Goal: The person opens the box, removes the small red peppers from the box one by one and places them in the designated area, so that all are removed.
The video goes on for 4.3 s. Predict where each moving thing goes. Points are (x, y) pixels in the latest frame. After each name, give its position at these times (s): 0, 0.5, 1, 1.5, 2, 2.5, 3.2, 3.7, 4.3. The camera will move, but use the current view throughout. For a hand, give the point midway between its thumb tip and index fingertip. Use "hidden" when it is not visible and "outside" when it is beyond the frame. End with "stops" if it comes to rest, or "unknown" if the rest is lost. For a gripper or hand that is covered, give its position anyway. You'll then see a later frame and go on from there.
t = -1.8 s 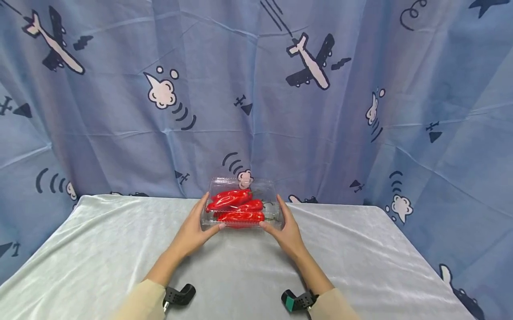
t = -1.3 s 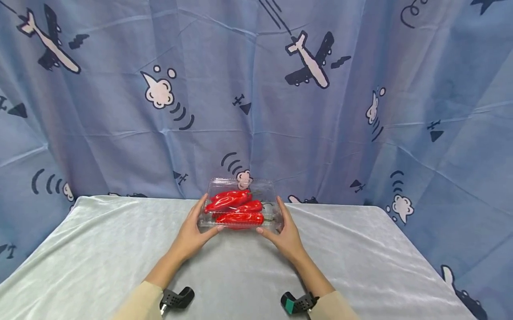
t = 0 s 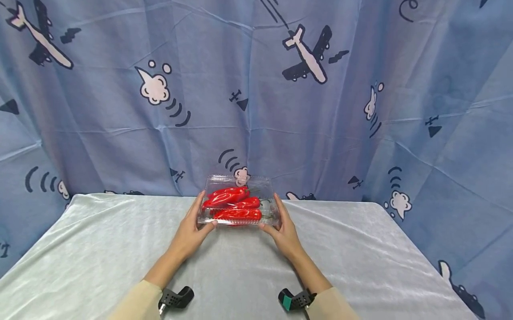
left hand: (219, 206) (218, 205) (216, 204) (214, 203) (211, 201) (211, 202) (214, 204) (213, 207) (212, 216)
right hand: (275, 208) (277, 208) (279, 207) (282, 206) (283, 206) (283, 206) (284, 208) (283, 211) (285, 218)

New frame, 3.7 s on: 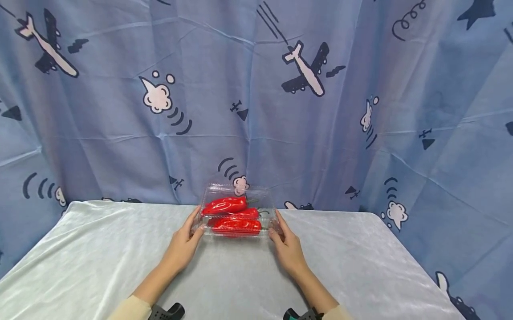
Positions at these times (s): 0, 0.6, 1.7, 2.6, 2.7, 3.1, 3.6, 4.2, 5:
clear plastic clamshell box: (237, 212) (237, 219) (239, 227) (241, 227) (241, 227) (242, 226) (242, 216) (242, 218) (241, 222)
left hand: (212, 215) (211, 223) (212, 231) (211, 230) (211, 230) (211, 231) (211, 233) (211, 235) (211, 239)
right hand: (281, 219) (283, 226) (287, 236) (289, 235) (289, 235) (289, 235) (287, 237) (290, 237) (293, 241)

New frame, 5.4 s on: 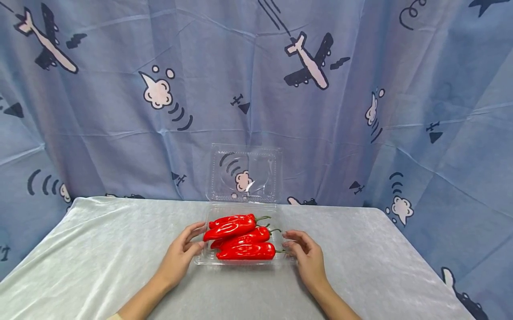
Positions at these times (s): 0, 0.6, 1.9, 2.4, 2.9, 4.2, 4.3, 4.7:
right hand: (297, 237) (297, 233) (273, 193) (270, 196) (266, 204) (257, 215) stops

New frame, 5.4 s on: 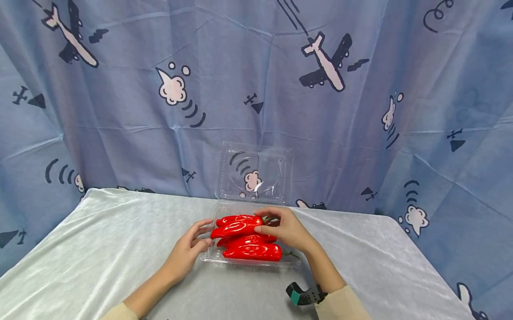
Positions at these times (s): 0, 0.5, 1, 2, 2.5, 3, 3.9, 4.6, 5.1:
small red pepper: (239, 228) (241, 229) (245, 228) (271, 210) (293, 203) (312, 201) (311, 214) stops
right hand: (264, 222) (266, 220) (268, 217) (290, 198) (312, 188) (329, 186) (323, 199) stops

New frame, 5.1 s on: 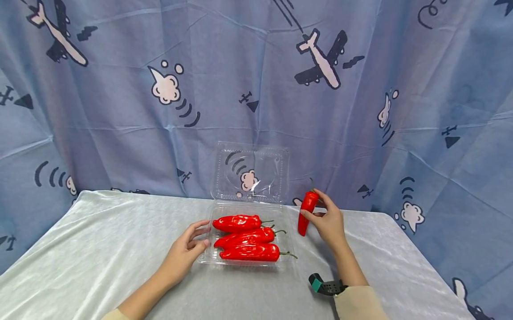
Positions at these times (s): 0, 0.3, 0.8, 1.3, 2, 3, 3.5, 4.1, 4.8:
small red pepper: (306, 212) (305, 215) (304, 221) (304, 225) (305, 227) (305, 231) stops
right hand: (316, 199) (315, 202) (314, 207) (312, 211) (313, 213) (315, 207) (313, 203) (306, 196) (287, 205)

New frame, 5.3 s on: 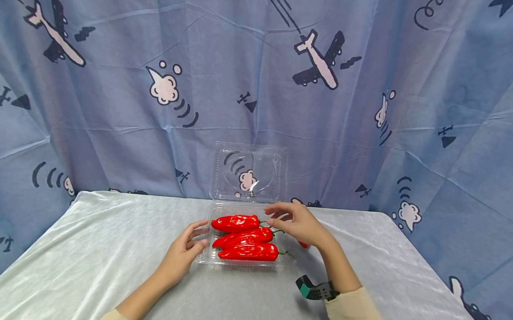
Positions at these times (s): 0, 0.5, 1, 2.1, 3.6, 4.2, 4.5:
small red pepper: (246, 237) (246, 237) (246, 237) (246, 235) (283, 213) (292, 210) (300, 208)
right hand: (274, 217) (269, 226) (270, 233) (271, 230) (308, 201) (312, 198) (318, 195)

